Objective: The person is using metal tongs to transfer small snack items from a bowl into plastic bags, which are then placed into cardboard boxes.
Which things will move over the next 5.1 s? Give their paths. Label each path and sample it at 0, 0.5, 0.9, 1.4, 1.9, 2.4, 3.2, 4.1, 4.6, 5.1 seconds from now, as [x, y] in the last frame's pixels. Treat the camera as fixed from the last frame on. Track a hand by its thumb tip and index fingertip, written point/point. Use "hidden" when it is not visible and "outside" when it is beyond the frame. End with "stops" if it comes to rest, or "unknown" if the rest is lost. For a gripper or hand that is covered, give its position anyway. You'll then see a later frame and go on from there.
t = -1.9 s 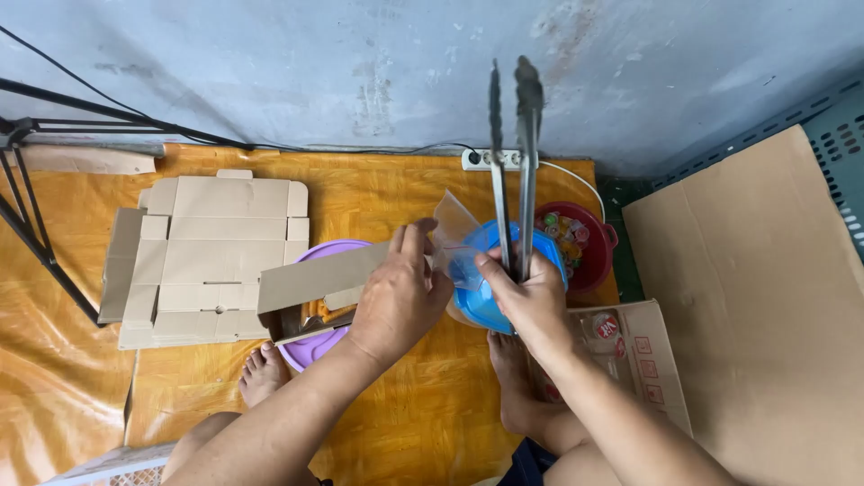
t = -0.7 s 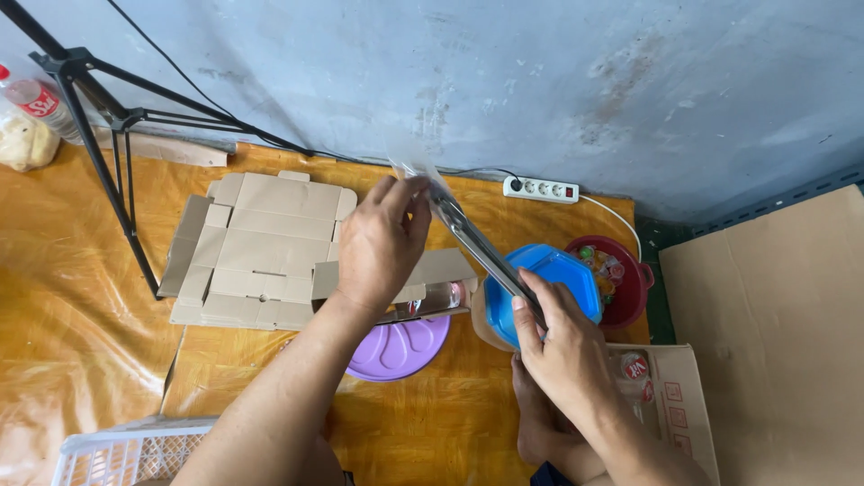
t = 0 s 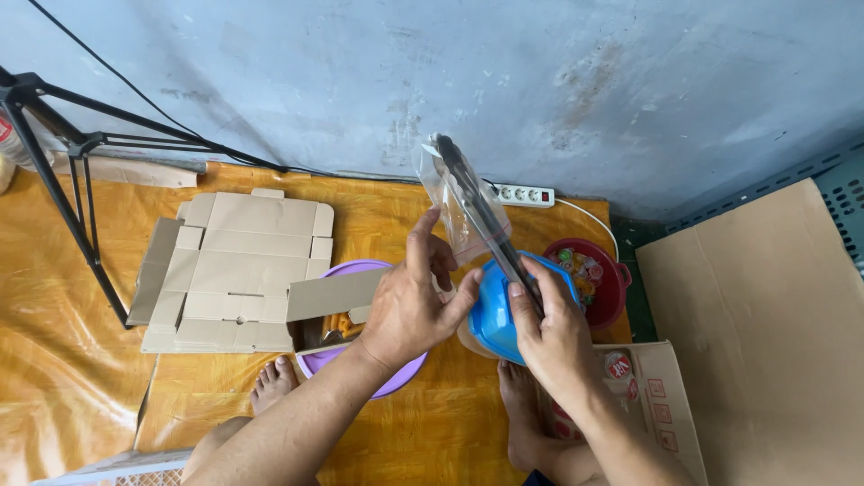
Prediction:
metal tongs: [487, 225] [437, 272] [446, 257] [471, 277] [477, 291] [479, 309] [489, 314] [521, 302] [588, 231] [593, 290]
small clear plastic bag: [460, 200] [384, 240] [394, 226] [399, 249] [417, 273] [443, 308] [432, 299] [410, 275] [403, 259] [412, 262]
left hand: [478, 277]/[437, 212] [368, 216]/[393, 182] [364, 196]/[385, 190] [269, 160]/[371, 184] [428, 324]/[413, 217] [433, 321]/[450, 246] [447, 325]/[462, 276] [451, 309]/[454, 249] [422, 284]/[410, 224] [433, 287]/[420, 227]
right hand: [515, 289]/[521, 258] [477, 321]/[468, 289] [492, 312]/[482, 281] [530, 324]/[519, 279] [537, 334]/[524, 291] [532, 346]/[514, 301] [533, 346]/[516, 302] [564, 335]/[550, 296] [596, 287]/[602, 280] [565, 307]/[601, 314]

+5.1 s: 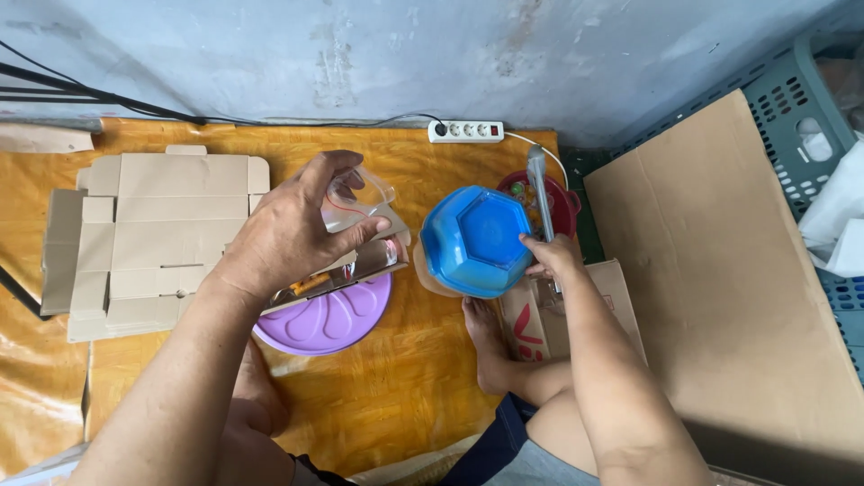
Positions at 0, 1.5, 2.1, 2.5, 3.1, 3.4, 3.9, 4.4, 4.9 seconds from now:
metal tongs: [545, 219] [637, 337] [676, 210] [549, 168] [483, 176] [490, 168] [539, 245] [547, 238] [534, 270]
small clear plastic bag: [354, 203] [390, 229] [472, 274] [505, 289] [496, 272] [493, 272] [476, 246] [465, 263] [454, 321]
blue hexagonal lid: [478, 240] [568, 333] stops
translucent plastic bowl of snacks: [429, 267] [429, 267] [429, 267] [429, 267] [429, 267] [429, 267] [429, 267] [488, 246] [468, 304]
left hand: [380, 227]/[358, 163] [416, 265]/[393, 187] [489, 316]/[484, 235] [526, 340]/[514, 253] [495, 251]/[492, 240] [479, 241]/[475, 238] [457, 232]/[448, 231] [467, 279]/[464, 270] [435, 320]/[429, 323]
right hand: [520, 239]/[554, 242] [627, 351]/[630, 369] [631, 279]/[631, 281] [528, 271]/[528, 264] [511, 258]/[520, 258] [508, 248]/[513, 245] [567, 276]/[571, 256] [573, 270]/[575, 248] [572, 294]/[563, 268]

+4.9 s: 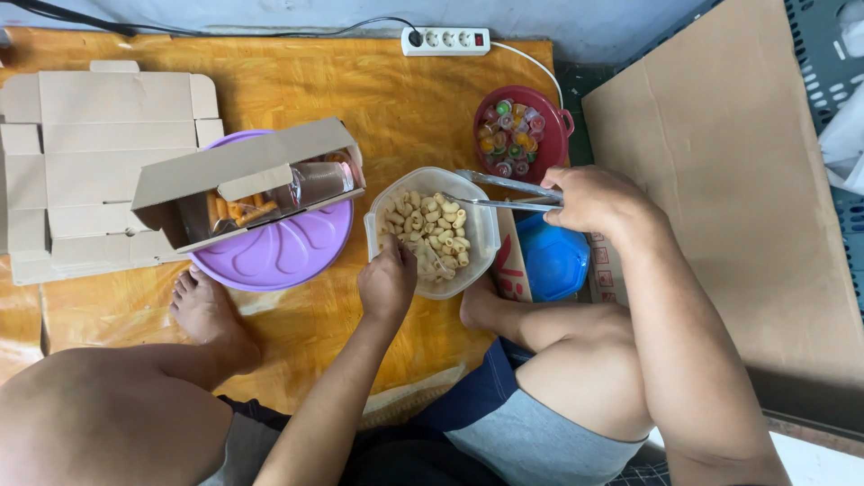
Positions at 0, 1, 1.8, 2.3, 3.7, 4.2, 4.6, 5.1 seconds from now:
metal tongs: [506, 192] [486, 240] [503, 259] [490, 261] [474, 233] [472, 240] [496, 241] [502, 245]
left hand: [403, 253]/[397, 256] [398, 236]/[390, 241] [398, 234]/[390, 236] stops
right hand: [547, 217]/[540, 189] [518, 254]/[522, 239] [560, 284]/[545, 255] [539, 285]/[528, 252] [514, 237]/[506, 228] [513, 232]/[513, 238] [540, 268]/[531, 238] [549, 273]/[537, 241]

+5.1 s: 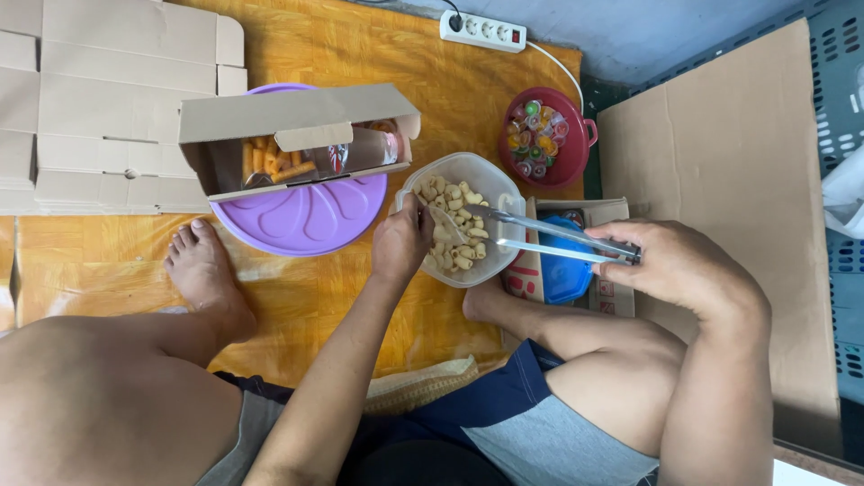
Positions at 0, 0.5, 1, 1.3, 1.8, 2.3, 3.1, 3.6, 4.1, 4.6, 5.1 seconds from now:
metal tongs: [551, 238] [495, 259] [497, 248] [521, 235] [543, 239] [544, 243] [530, 230] [539, 240] [525, 250] [485, 246] [552, 228]
right hand: [600, 270]/[586, 238] [536, 272]/[527, 246] [536, 258]/[529, 235] [562, 248]/[554, 227] [597, 272]/[579, 243] [587, 268]/[578, 239] [567, 240]/[559, 221] [591, 270]/[572, 239] [575, 266]/[561, 241] [530, 244]/[517, 241] [600, 257]/[589, 230]

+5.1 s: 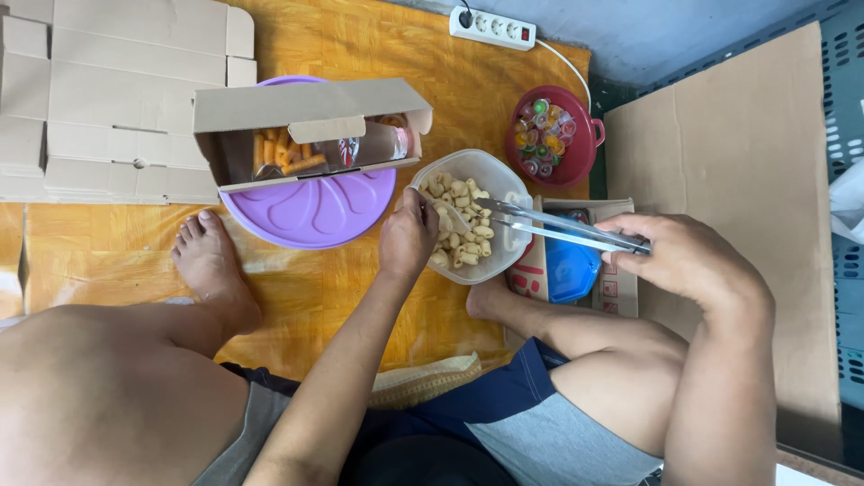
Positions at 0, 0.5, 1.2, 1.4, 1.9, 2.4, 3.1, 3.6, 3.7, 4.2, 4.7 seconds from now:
metal tongs: [562, 227] [528, 209] [512, 199] [542, 204] [562, 214] [529, 212] [523, 207] [547, 234] [544, 238] [525, 238] [591, 208]
left hand: [427, 206]/[420, 210] [427, 208]/[423, 210] [428, 208]/[423, 210] [428, 206]/[419, 210] [427, 206]/[421, 211] [426, 207]/[421, 208] [428, 207]/[421, 208] [427, 206]/[421, 210] [428, 206]/[420, 211] [438, 209]/[427, 212] [449, 211]/[439, 213]
right hand: [610, 257]/[599, 229] [557, 232]/[556, 209] [546, 218]/[547, 202] [587, 232]/[578, 213] [607, 250]/[598, 222] [568, 228]/[556, 208] [564, 220]/[559, 219] [597, 264]/[583, 238] [593, 266]/[576, 240] [571, 264]/[559, 235] [632, 245]/[624, 216]

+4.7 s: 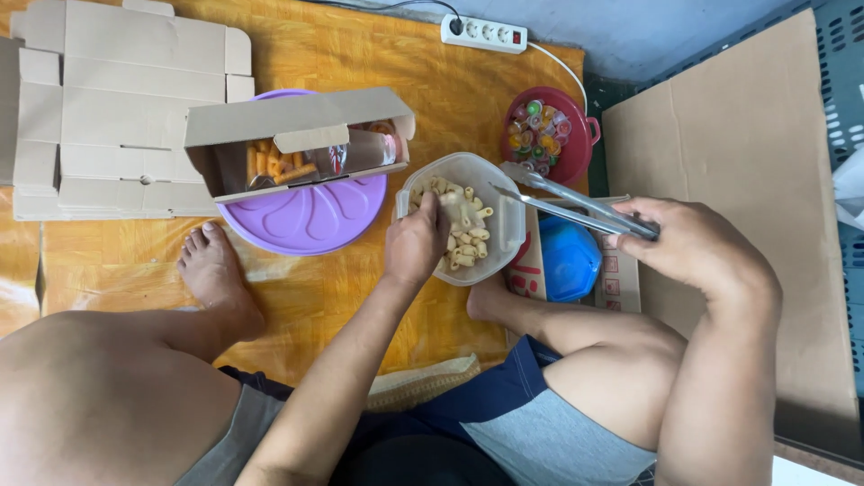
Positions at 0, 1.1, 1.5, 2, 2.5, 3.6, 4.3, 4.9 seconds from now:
metal tongs: [575, 205] [531, 217] [552, 237] [567, 220] [520, 241] [540, 216] [485, 206] [485, 199]
left hand: [440, 214]/[431, 216] [429, 213]/[423, 210] [425, 210]/[418, 211] [427, 202]/[420, 203] [422, 193]/[416, 190] [420, 195]/[415, 194] [415, 195]/[410, 194] [412, 202]/[407, 201]
right hand: [616, 240]/[609, 212] [581, 228]/[568, 216] [608, 269]/[593, 234] [616, 255]/[605, 220] [559, 256]/[550, 232] [590, 234]/[581, 214] [526, 211]/[519, 206] [524, 203]/[522, 207]

